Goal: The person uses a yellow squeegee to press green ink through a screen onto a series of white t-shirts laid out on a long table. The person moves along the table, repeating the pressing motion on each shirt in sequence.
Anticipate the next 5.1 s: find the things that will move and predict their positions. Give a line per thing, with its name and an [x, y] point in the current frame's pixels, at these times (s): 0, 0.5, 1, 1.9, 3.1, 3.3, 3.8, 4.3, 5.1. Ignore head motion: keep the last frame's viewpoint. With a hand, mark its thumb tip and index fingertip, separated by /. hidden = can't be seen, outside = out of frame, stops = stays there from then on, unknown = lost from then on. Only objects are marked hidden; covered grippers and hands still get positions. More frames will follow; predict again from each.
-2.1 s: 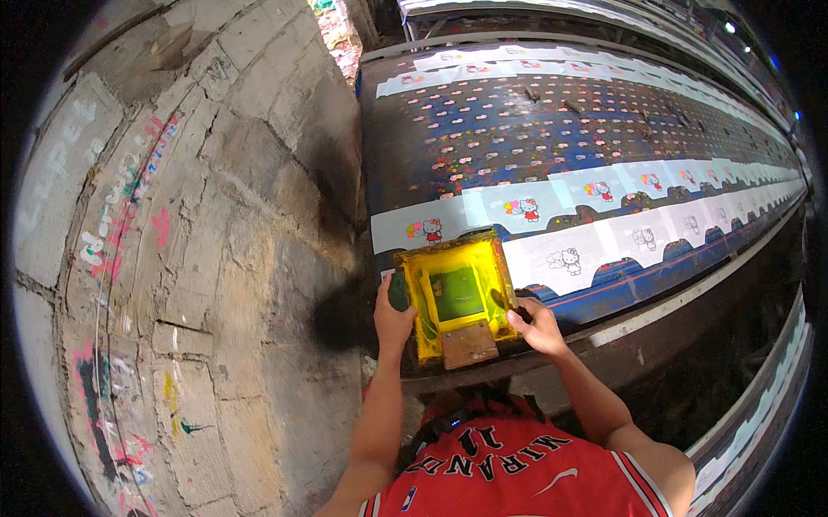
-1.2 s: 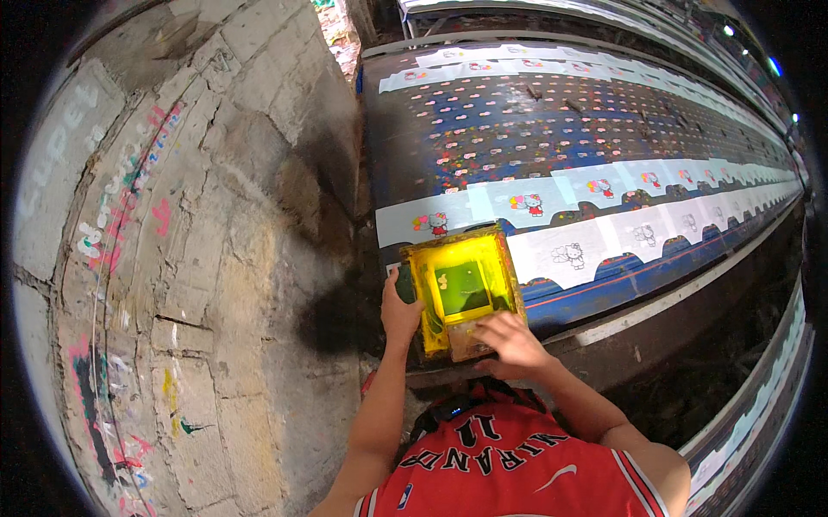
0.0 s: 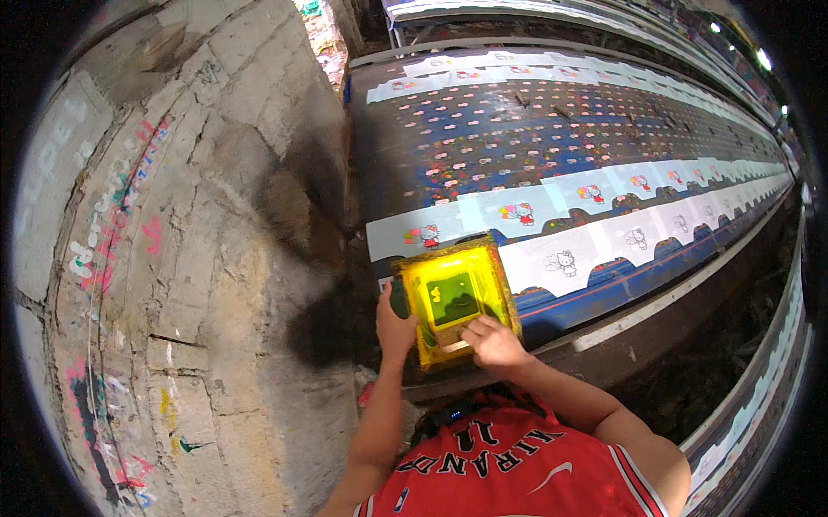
yellow ink-stained screen printing frame: [454, 300] [539, 270] [547, 273] [550, 275] [588, 251] [619, 246] [621, 249] [622, 250] [654, 232]
wooden-handled squeegee: [459, 336] [548, 300] [559, 301] [565, 316] [600, 279] [629, 267] [633, 271] [622, 239] [663, 254]
left hand: [413, 316]/[387, 283] [498, 289]/[472, 253] [512, 287]/[486, 255] [516, 290]/[490, 257] [560, 271]/[536, 237] [594, 262]/[572, 232] [599, 261]/[578, 234] [600, 261]/[580, 232] [636, 245]/[622, 215]
right hand: [473, 345]/[468, 336] [565, 311]/[557, 295] [577, 309]/[569, 296] [585, 323]/[575, 306] [620, 289]/[617, 275] [648, 275]/[641, 261] [651, 277]/[645, 264] [640, 245]/[634, 237] [679, 257]/[674, 245]

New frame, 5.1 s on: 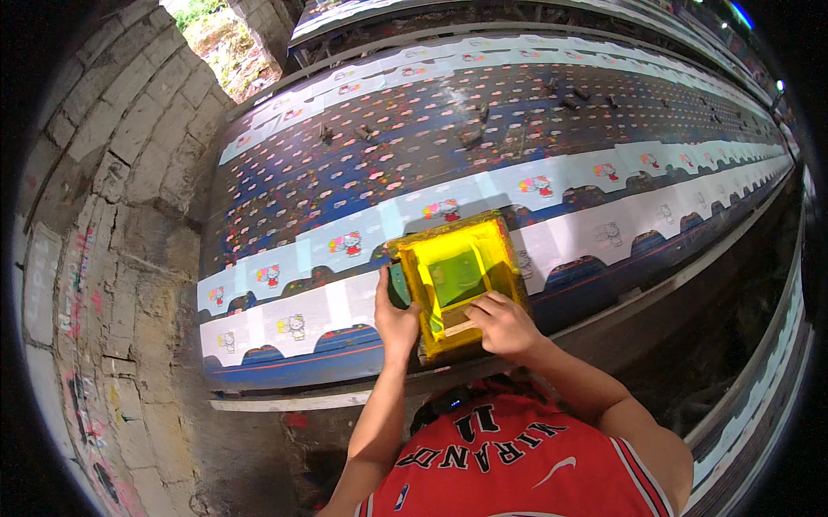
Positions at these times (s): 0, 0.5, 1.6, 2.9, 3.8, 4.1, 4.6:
yellow ink-stained screen printing frame: [457, 283] [507, 276] [512, 276] [598, 245] [599, 249] [613, 235] [654, 222]
wooden-handled squeegee: [464, 317] [522, 302] [504, 242] [619, 264] [614, 264] [631, 259] [671, 237]
left hand: [414, 304]/[383, 269] [467, 292]/[438, 261] [473, 293]/[444, 260] [570, 258]/[545, 229] [571, 265]/[544, 235] [591, 252]/[566, 220] [637, 233]/[619, 205]
right hand: [484, 326]/[469, 311] [538, 311]/[527, 298] [521, 255]/[510, 247] [631, 272]/[623, 260] [623, 267]/[616, 256] [642, 267]/[636, 254] [679, 245]/[675, 234]

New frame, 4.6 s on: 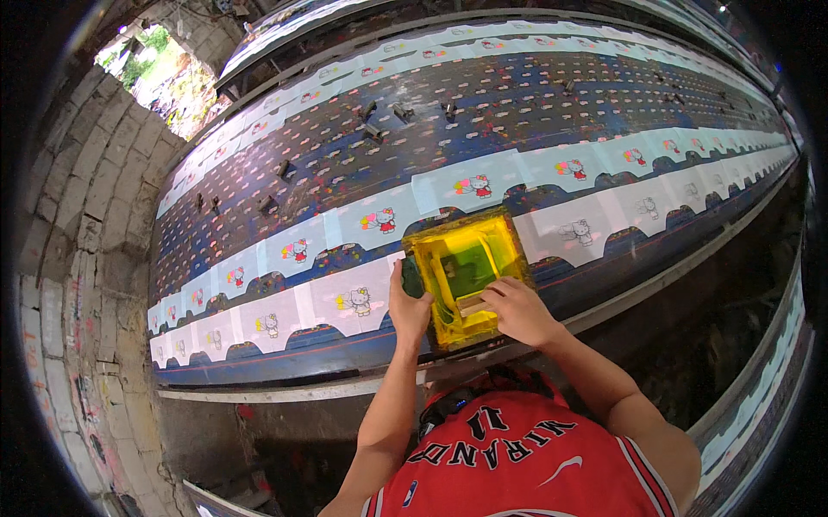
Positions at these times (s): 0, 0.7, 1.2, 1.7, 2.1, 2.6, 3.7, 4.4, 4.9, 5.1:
yellow ink-stained screen printing frame: [468, 275] [468, 275] [473, 278] [472, 277] [473, 279] [471, 275] [566, 245] [571, 245] [573, 241] [607, 222]
wooden-handled squeegee: [479, 302] [480, 306] [448, 259] [464, 240] [462, 253] [477, 309] [583, 273] [561, 214] [590, 268] [623, 249]
left hand: [428, 293]/[397, 261] [427, 294]/[396, 262] [430, 295]/[400, 263] [432, 290]/[400, 263] [435, 294]/[401, 265] [431, 290]/[400, 260] [534, 259]/[503, 231] [536, 260]/[508, 228] [543, 256]/[514, 226] [578, 239]/[554, 207]
right hand: [497, 313]/[485, 298] [498, 313]/[485, 300] [462, 264]/[452, 259] [476, 254]/[473, 244] [476, 265]/[474, 257] [497, 323]/[485, 305] [597, 285]/[588, 268] [572, 226]/[569, 215] [603, 277]/[597, 263] [635, 260]/[627, 243]

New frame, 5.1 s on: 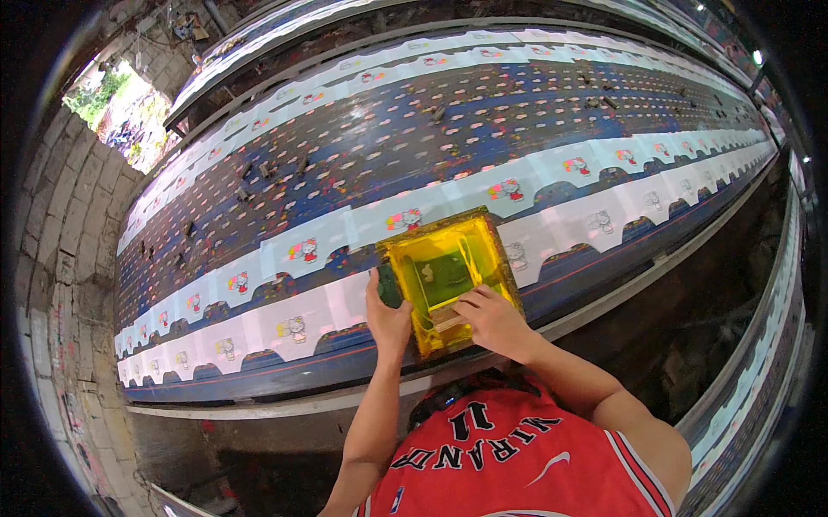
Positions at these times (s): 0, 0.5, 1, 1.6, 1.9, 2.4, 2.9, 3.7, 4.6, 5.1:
yellow ink-stained screen printing frame: [448, 279] [503, 268] [505, 269] [507, 272] [505, 270] [516, 261] [590, 234] [588, 235] [591, 234] [636, 210]
wooden-handled squeegee: [454, 314] [516, 293] [523, 302] [494, 241] [500, 262] [528, 289] [605, 252] [612, 257] [610, 262] [655, 226]
left hand: [406, 301]/[374, 270] [467, 283]/[435, 254] [468, 284]/[436, 255] [471, 285]/[439, 256] [470, 285]/[438, 257] [484, 278]/[451, 250] [563, 247]/[537, 220] [562, 249]/[536, 221] [564, 249]/[539, 220] [617, 222]/[597, 196]
right hand: [474, 325]/[458, 309] [531, 304]/[523, 290] [537, 309]/[528, 295] [501, 246]/[500, 237] [514, 271]/[507, 260] [547, 299]/[534, 282] [617, 261]/[609, 248] [623, 264]/[615, 251] [618, 269]/[615, 258] [662, 233]/[658, 223]

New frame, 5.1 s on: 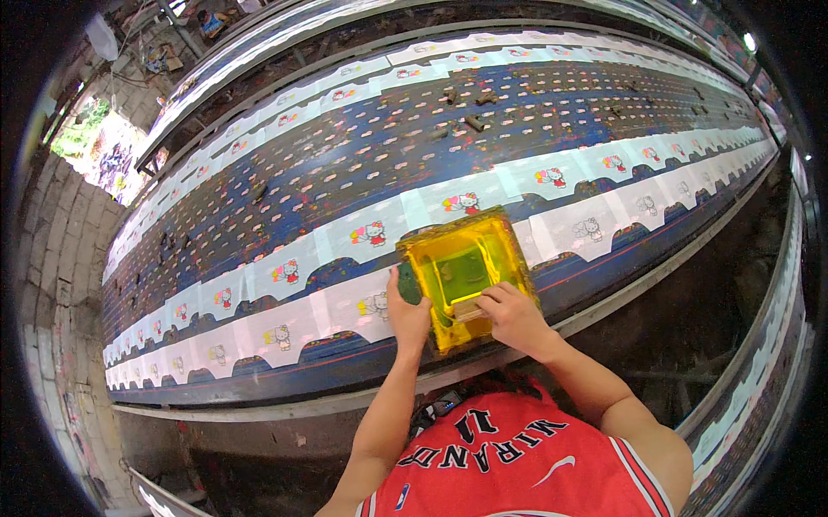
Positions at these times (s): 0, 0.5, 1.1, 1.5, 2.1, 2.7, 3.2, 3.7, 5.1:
yellow ink-stained screen printing frame: [464, 279] [488, 277] [489, 278] [493, 278] [511, 262] [580, 241] [577, 244] [579, 243] [636, 220]
wooden-handled squeegee: [475, 308] [504, 303] [513, 316] [480, 245] [524, 292] [597, 263] [607, 278] [576, 217] [658, 235]
left hand: [423, 298]/[392, 268] [451, 293]/[419, 264] [449, 293]/[420, 264] [453, 293]/[422, 264] [474, 283]/[442, 250] [551, 257]/[523, 226] [547, 257]/[522, 226] [549, 258]/[524, 225] [618, 229]/[596, 202]
right hand: [492, 316]/[480, 304] [520, 308]/[510, 298] [529, 319]/[518, 307] [494, 248]/[486, 242] [541, 298]/[530, 287] [607, 270]/[600, 260] [618, 283]/[610, 273] [586, 222]/[583, 217] [665, 242]/[661, 231]

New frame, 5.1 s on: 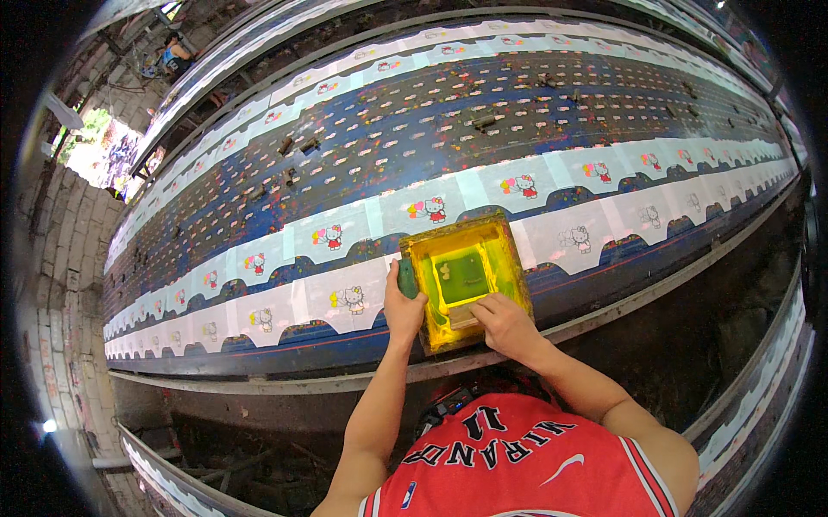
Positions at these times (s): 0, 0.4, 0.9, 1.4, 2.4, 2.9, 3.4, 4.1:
yellow ink-stained screen printing frame: [464, 282] [465, 281] [464, 280] [532, 253] [567, 252] [567, 252] [593, 239] [637, 229]
wooden-handled squeegee: [470, 314] [473, 320] [466, 304] [542, 286] [588, 293] [567, 240] [610, 265] [657, 247]
left hand: [422, 294]/[392, 260] [425, 295]/[395, 261] [425, 296]/[395, 261] [491, 272]/[461, 236] [531, 267]/[503, 234] [534, 267]/[505, 236] [560, 255]/[538, 218] [616, 239]/[594, 210]
right hand: [486, 324]/[475, 310] [489, 324]/[476, 309] [481, 307]/[473, 298] [558, 294]/[550, 283] [600, 298]/[592, 286] [581, 246]/[575, 238] [622, 272]/[617, 262] [666, 254]/[661, 245]

